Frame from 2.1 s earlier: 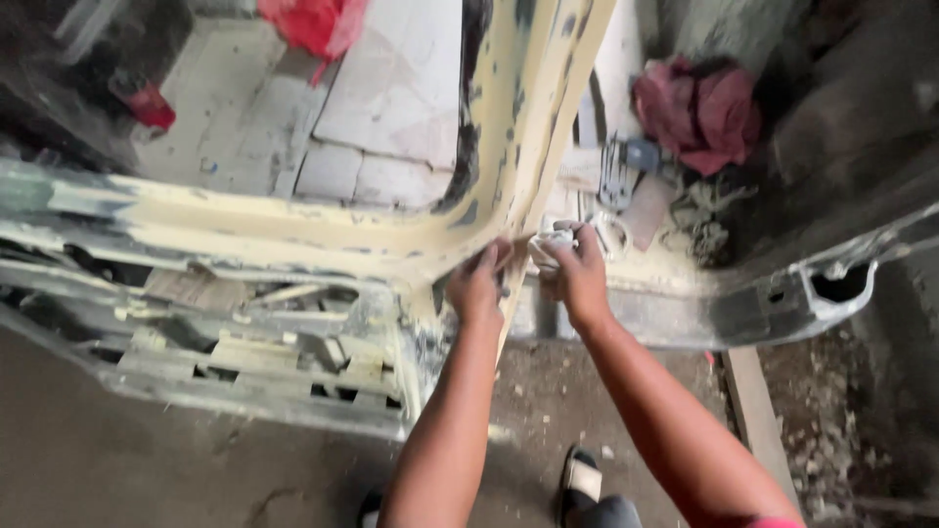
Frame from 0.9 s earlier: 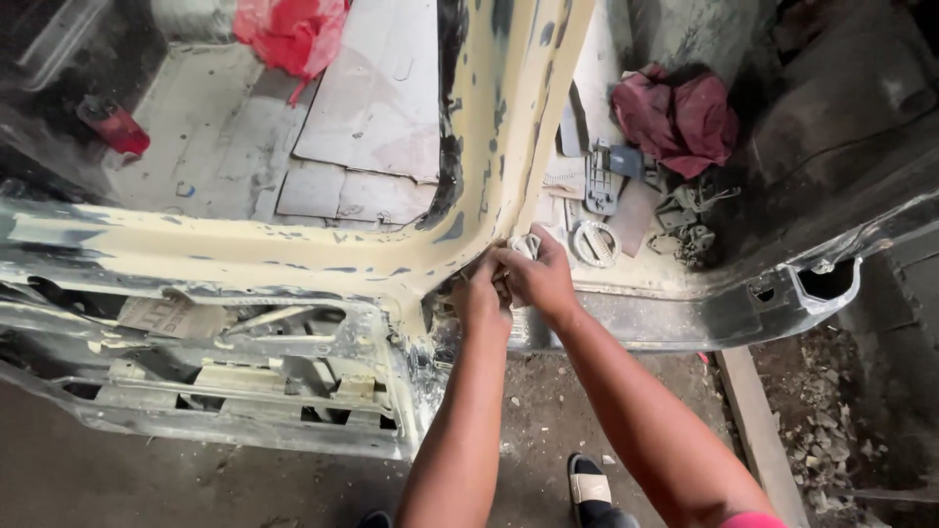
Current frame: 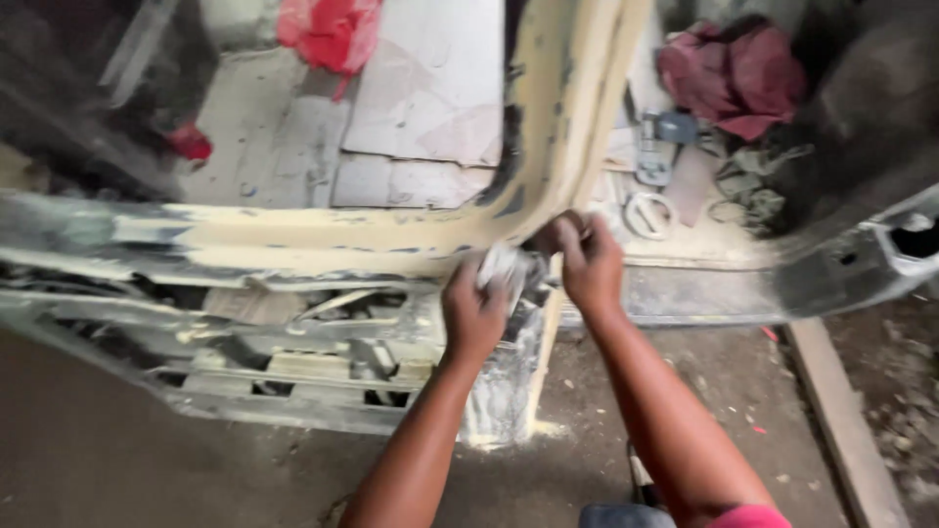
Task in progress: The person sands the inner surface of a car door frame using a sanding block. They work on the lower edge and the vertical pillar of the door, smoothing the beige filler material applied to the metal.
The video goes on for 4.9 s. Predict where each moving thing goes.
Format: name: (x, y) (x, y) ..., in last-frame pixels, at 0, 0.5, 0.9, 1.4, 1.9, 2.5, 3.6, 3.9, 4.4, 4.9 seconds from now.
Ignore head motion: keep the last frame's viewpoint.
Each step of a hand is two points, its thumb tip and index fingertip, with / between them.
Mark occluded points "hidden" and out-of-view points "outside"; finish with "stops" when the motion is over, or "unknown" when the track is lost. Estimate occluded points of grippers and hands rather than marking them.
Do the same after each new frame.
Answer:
crumpled off-white rag: (500, 270) (560, 197) (537, 221) (522, 215) stops
folded reddish-brown sandpaper: (555, 235) (587, 243) (580, 245) (553, 259) (550, 255) (577, 225) (579, 225) (574, 227) (583, 222) (564, 234)
left hand: (501, 279)/(494, 267) (559, 216)/(550, 200) (529, 226)/(531, 200) (517, 236)/(517, 207) (518, 236)/(523, 200) (514, 231)/(515, 202) stops
right hand: (563, 225)/(568, 235) (585, 228)/(594, 238) (562, 244)/(576, 256) (542, 249)/(561, 251) (548, 243)/(571, 256) (563, 226)/(579, 250) (566, 227)/(578, 246) (572, 225)/(587, 247) (573, 226)/(585, 249) (554, 236)/(566, 255)

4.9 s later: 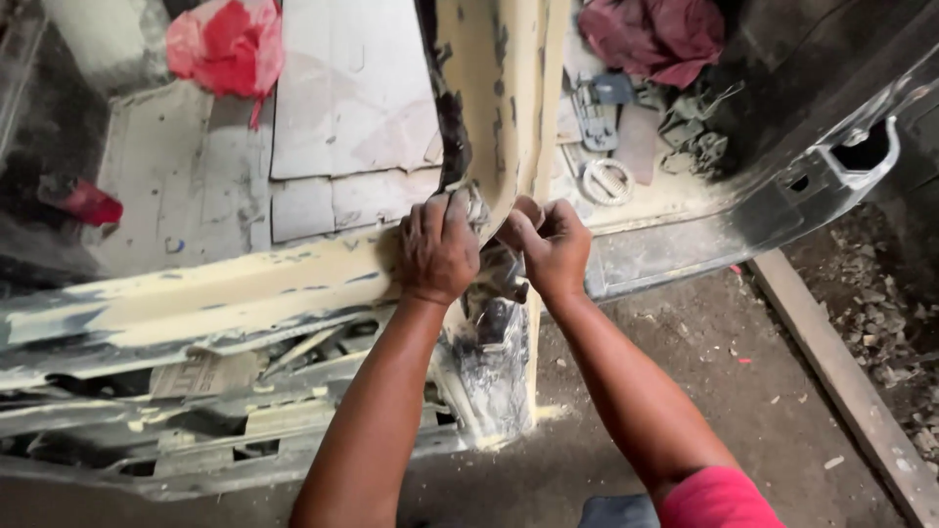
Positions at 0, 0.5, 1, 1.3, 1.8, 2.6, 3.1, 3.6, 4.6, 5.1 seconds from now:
folded reddish-brown sandpaper: (521, 217) (520, 218) (536, 204) (553, 202) (532, 199) (525, 223) (509, 239) (524, 224) (522, 220) (527, 226)
right hand: (511, 222)/(528, 238) (516, 219)/(531, 232) (526, 207)/(542, 222) (539, 203)/(547, 221) (528, 203)/(540, 221) (528, 212)/(546, 233) (509, 219)/(528, 230) (520, 207)/(539, 217) (519, 225)/(536, 237) (519, 225)/(534, 234)

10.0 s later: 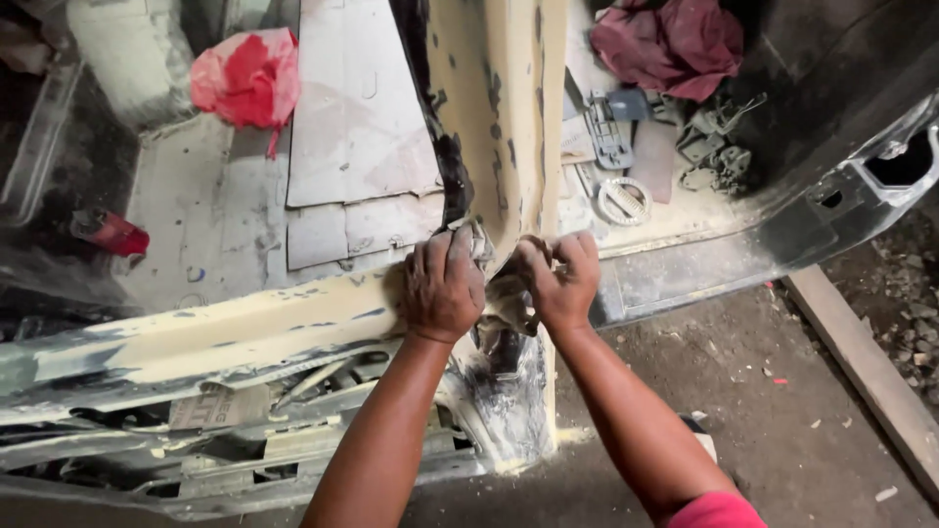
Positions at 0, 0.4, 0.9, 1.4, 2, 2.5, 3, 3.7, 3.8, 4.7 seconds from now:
crumpled off-white rag: (477, 241) (476, 238) (476, 244) (468, 237) (534, 239) (547, 227) (476, 290) (471, 276) (475, 285) (476, 272)
folded reddish-brown sandpaper: (530, 249) (527, 255) (527, 262) (561, 284) (567, 340) (564, 321) (531, 241) (534, 246) (539, 232) (545, 230)
car door with beige filler: (314, 349) (311, 347) (312, 358) (319, 347) (330, 356) (332, 359) (328, 361) (310, 350) (312, 356) (308, 348)
left hand: (473, 262)/(465, 221) (472, 260)/(464, 219) (471, 263)/(463, 227) (464, 255)/(462, 227) (536, 261)/(526, 247) (531, 233)/(526, 233) (445, 260)/(440, 248) (443, 254)/(444, 239) (444, 258)/(445, 239) (452, 262)/(450, 244)
right hand: (525, 250)/(545, 263) (523, 250)/(541, 263) (525, 250)/(545, 260) (563, 272)/(586, 294) (566, 326)/(587, 342) (565, 313)/(572, 319) (529, 238)/(551, 247) (534, 241)/(555, 253) (533, 231)/(558, 245) (545, 224)/(561, 240)

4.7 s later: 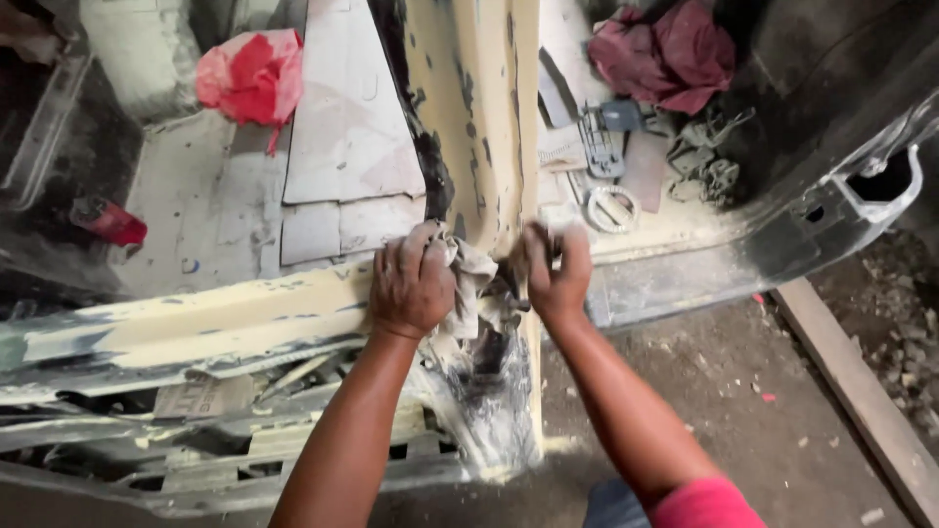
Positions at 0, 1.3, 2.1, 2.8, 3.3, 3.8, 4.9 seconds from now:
right hand: (532, 235)/(548, 251) (532, 239)/(547, 254) (531, 243)/(547, 259) (535, 235)/(553, 253) (534, 238)/(550, 254) (531, 251)/(551, 270) (538, 237)/(555, 254)

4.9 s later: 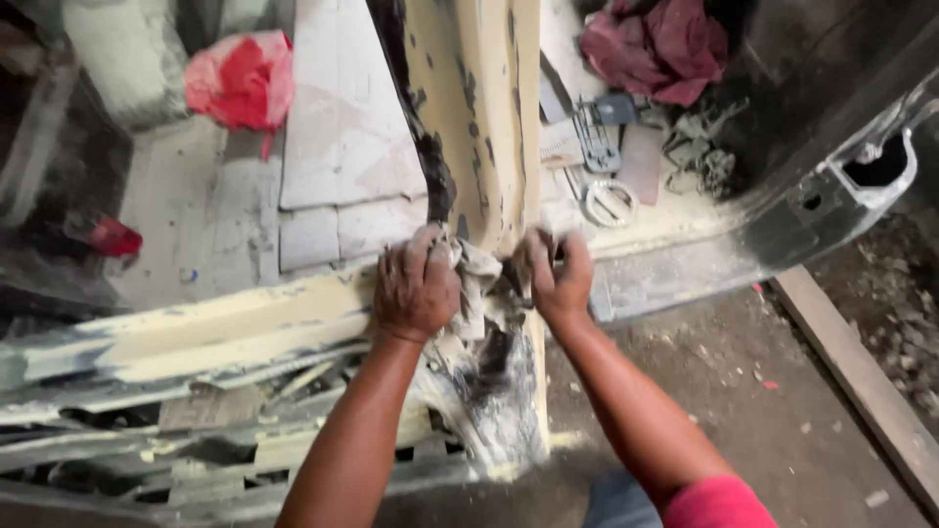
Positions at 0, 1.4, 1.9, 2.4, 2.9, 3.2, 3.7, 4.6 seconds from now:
crumpled off-white rag: (471, 282) (466, 285) (468, 288) (466, 289) (518, 218) (518, 240) (474, 279) (461, 289)
folded reddish-brown sandpaper: (537, 243) (530, 248) (531, 248) (525, 259) (576, 322) (582, 322) (538, 257) (514, 239)
left hand: (446, 268)/(445, 250) (441, 267)/(439, 247) (441, 274)/(438, 253) (439, 275)/(434, 253) (532, 223)/(531, 208) (541, 251)/(535, 246) (451, 287)/(444, 281) (426, 280)/(417, 259)
right hand: (535, 231)/(552, 248) (530, 237)/(550, 254) (529, 229)/(549, 245) (526, 246)/(547, 258) (569, 312)/(573, 314) (576, 312)/(576, 311) (534, 259)/(548, 266) (506, 231)/(526, 244)

